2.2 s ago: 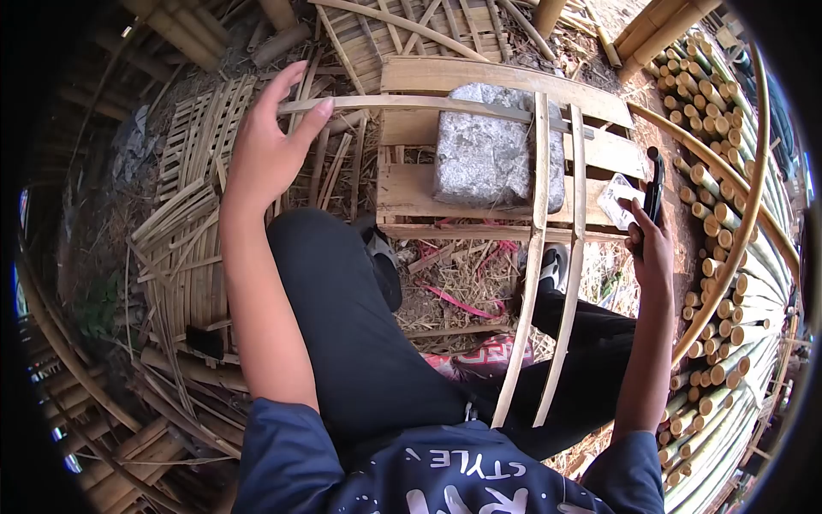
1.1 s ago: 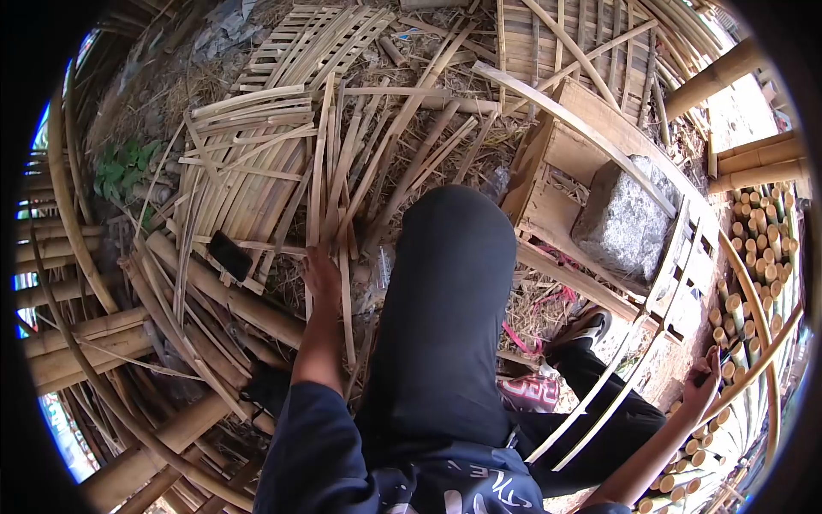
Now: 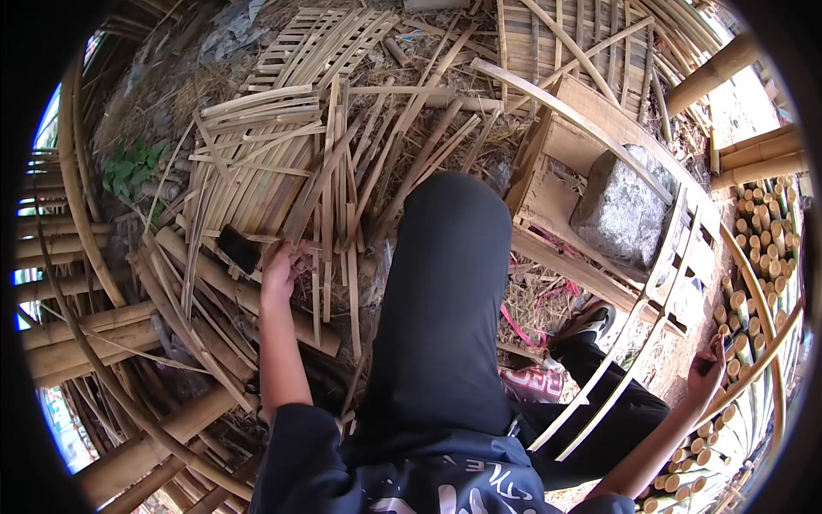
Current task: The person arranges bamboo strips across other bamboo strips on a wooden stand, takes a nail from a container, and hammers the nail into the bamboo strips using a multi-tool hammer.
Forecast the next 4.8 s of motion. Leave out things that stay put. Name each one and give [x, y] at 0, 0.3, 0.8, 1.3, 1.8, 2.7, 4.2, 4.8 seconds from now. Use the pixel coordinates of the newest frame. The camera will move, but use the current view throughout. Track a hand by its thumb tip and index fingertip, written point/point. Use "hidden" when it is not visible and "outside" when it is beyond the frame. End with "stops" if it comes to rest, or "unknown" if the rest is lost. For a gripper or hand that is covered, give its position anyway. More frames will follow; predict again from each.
brown bamboo strip: [321, 177] [298, 180] [301, 173] [339, 181] [341, 192] [350, 177] hidden hidden
split bamboo strip: [329, 193] [329, 193] [329, 193] [329, 193] [329, 193] [339, 184] [768, 417] [749, 399]
left hand: [287, 237]/[291, 238] [244, 246]/[244, 243] [252, 274]/[254, 264] [307, 266]/[300, 258] [326, 274]/[324, 265] [349, 242]/[344, 242] [544, 394]/[532, 392] [561, 390]/[553, 387]

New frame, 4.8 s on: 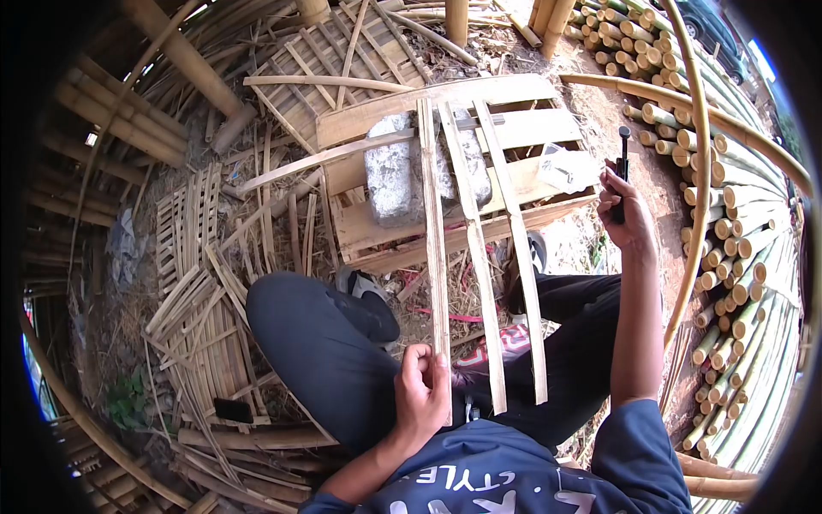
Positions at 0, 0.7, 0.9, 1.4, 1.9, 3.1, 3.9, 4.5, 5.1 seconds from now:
black multi-tool hammer: [620, 172] [615, 169] [615, 169] [615, 169] [633, 157] [608, 138] [597, 141] [593, 155] [602, 158]
split bamboo strip: [437, 257] [435, 254] [435, 249] [434, 243] [519, 221] [534, 240] [528, 235] [482, 237] [379, 252]
left hand: [445, 357]/[438, 359] [447, 362]/[442, 363] [452, 361]/[447, 351] [452, 357]/[447, 344] [440, 393]/[442, 381] [580, 106]/[567, 118] [561, 109]/[551, 126] [511, 88]/[510, 106] [358, 92]/[371, 91]
right hand: [610, 171]/[605, 165] [606, 172]/[599, 170] [606, 172]/[599, 170] [605, 172]/[598, 167] [613, 152]/[615, 147] [574, 140]/[572, 139] [558, 145]/[562, 144] [557, 156]/[560, 153] [578, 157]/[573, 152]

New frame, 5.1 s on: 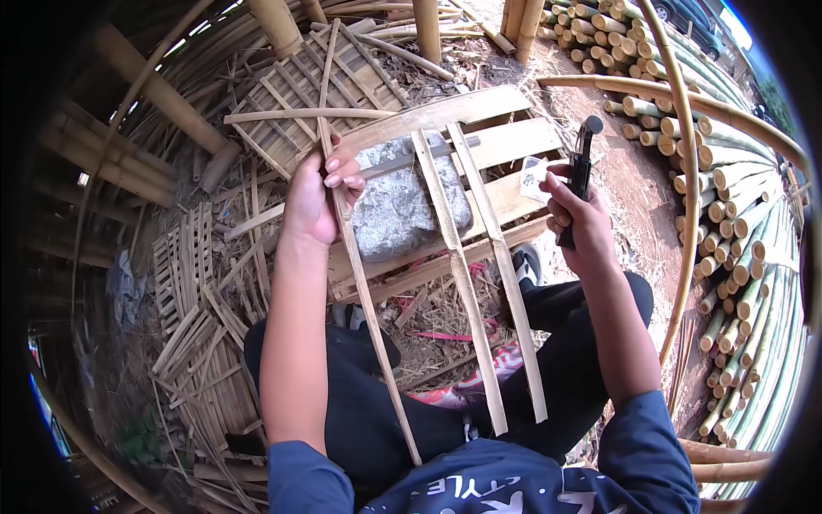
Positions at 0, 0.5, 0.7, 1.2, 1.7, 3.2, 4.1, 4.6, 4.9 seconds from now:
black multi-tool hammer: [579, 173] [572, 175] [578, 181] [580, 185] [575, 186] [583, 184] [575, 184] [564, 189] [569, 194]
split bamboo strip: [363, 293] [338, 303] [340, 303] [348, 305] [347, 305] [396, 299] [436, 282] [442, 282] [444, 284]
left hand: [324, 137]/[336, 135] [268, 155]/[303, 145] [268, 155]/[306, 141] [276, 159]/[307, 148] [273, 159]/[300, 151] [342, 125]/[345, 131] [387, 144]/[366, 121] [419, 243]/[415, 247] [434, 259]/[430, 256]
right hand: [553, 177]/[549, 171] [548, 181]/[547, 171] [554, 186]/[553, 175] [557, 188]/[556, 181] [553, 187]/[549, 178] [564, 185]/[562, 182] [555, 188]/[554, 186] [546, 193]/[543, 188] [551, 196]/[549, 193]

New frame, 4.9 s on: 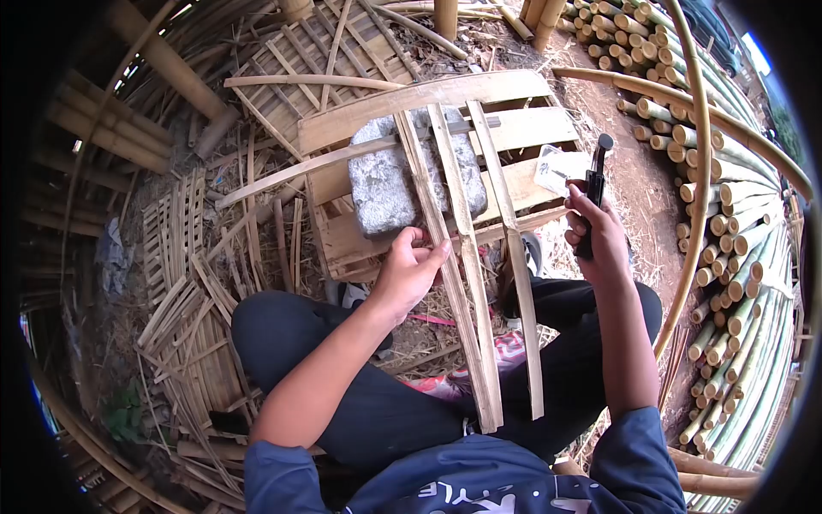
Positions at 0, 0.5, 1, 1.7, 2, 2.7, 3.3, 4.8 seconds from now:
black multi-tool hammer: [593, 190] [585, 190] [598, 202] [603, 202] [604, 201] [615, 192] [631, 195] [551, 255]
split bamboo strip: [451, 270] [440, 274] [123, 344] [244, 328] [244, 328] hidden hidden hidden
bamboo strip with a knot: hidden hidden hidden [229, 324] [219, 325] [83, 399] [97, 241] [289, 303]
left hand: [444, 243]/[438, 239] [438, 243]/[438, 242] [100, 336]/[95, 311] [264, 366]/[254, 362] [245, 364]/[244, 362] [71, 404]/[78, 351] unknown
right hand: [575, 190]/[573, 186] [568, 191]/[567, 188] [589, 186]/[579, 173] [592, 178]/[586, 171] [595, 176]/[587, 167] [603, 183]/[596, 174] [615, 188]/[612, 193] [503, 307]/[523, 274]

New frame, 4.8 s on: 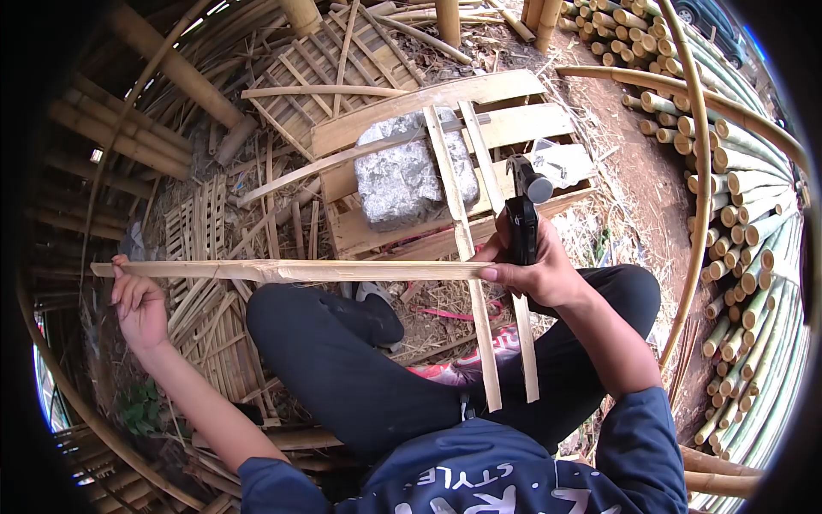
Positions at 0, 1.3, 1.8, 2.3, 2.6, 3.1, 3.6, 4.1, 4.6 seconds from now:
black multi-tool hammer: [523, 225] [507, 225] [545, 199] [540, 199] [536, 198] [537, 195] [549, 195] [548, 199] [545, 201]
bamboo strip with a knot: [295, 270] [272, 241] [248, 301] [293, 306] [304, 312] [347, 297] [408, 277] [418, 280] [428, 275]
left hand: [115, 268]/[114, 259] [147, 228]/[161, 220] [191, 184]/[191, 169] [229, 177]/[228, 168] [236, 187]/[236, 179] [300, 170]/[296, 171] [375, 146]/[368, 145] [400, 193]/[408, 201] [409, 181]/[409, 197]
right hand: [480, 273]/[499, 244] [472, 276]/[490, 241] [519, 237]/[509, 220] [514, 229]/[522, 216] [516, 220]/[522, 219] [513, 214]/[517, 216] [520, 211]/[524, 213] [518, 216]/[514, 221] [517, 218]/[516, 225]

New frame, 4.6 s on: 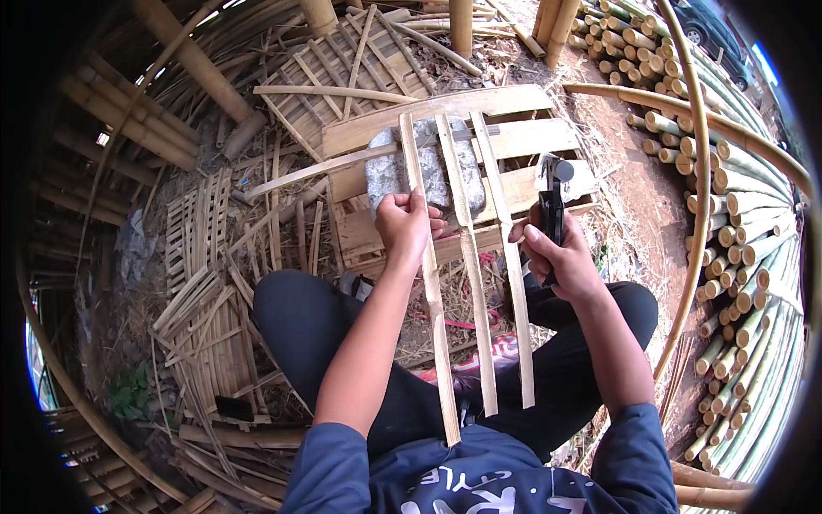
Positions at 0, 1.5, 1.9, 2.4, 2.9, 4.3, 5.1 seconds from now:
black multi-tool hammer: [551, 211] [538, 216] [536, 218] stops
left hand: [419, 186]/[418, 201] [419, 195]/[410, 200] [415, 196]/[406, 202] [417, 198]/[409, 202] [418, 191]/[411, 198] [418, 163]/[407, 132] [416, 164]/[403, 135]
right hand: [524, 225]/[522, 233] [511, 228]/[514, 234] [511, 232]/[517, 232] [506, 234]/[513, 231] [510, 227]/[513, 235] stops

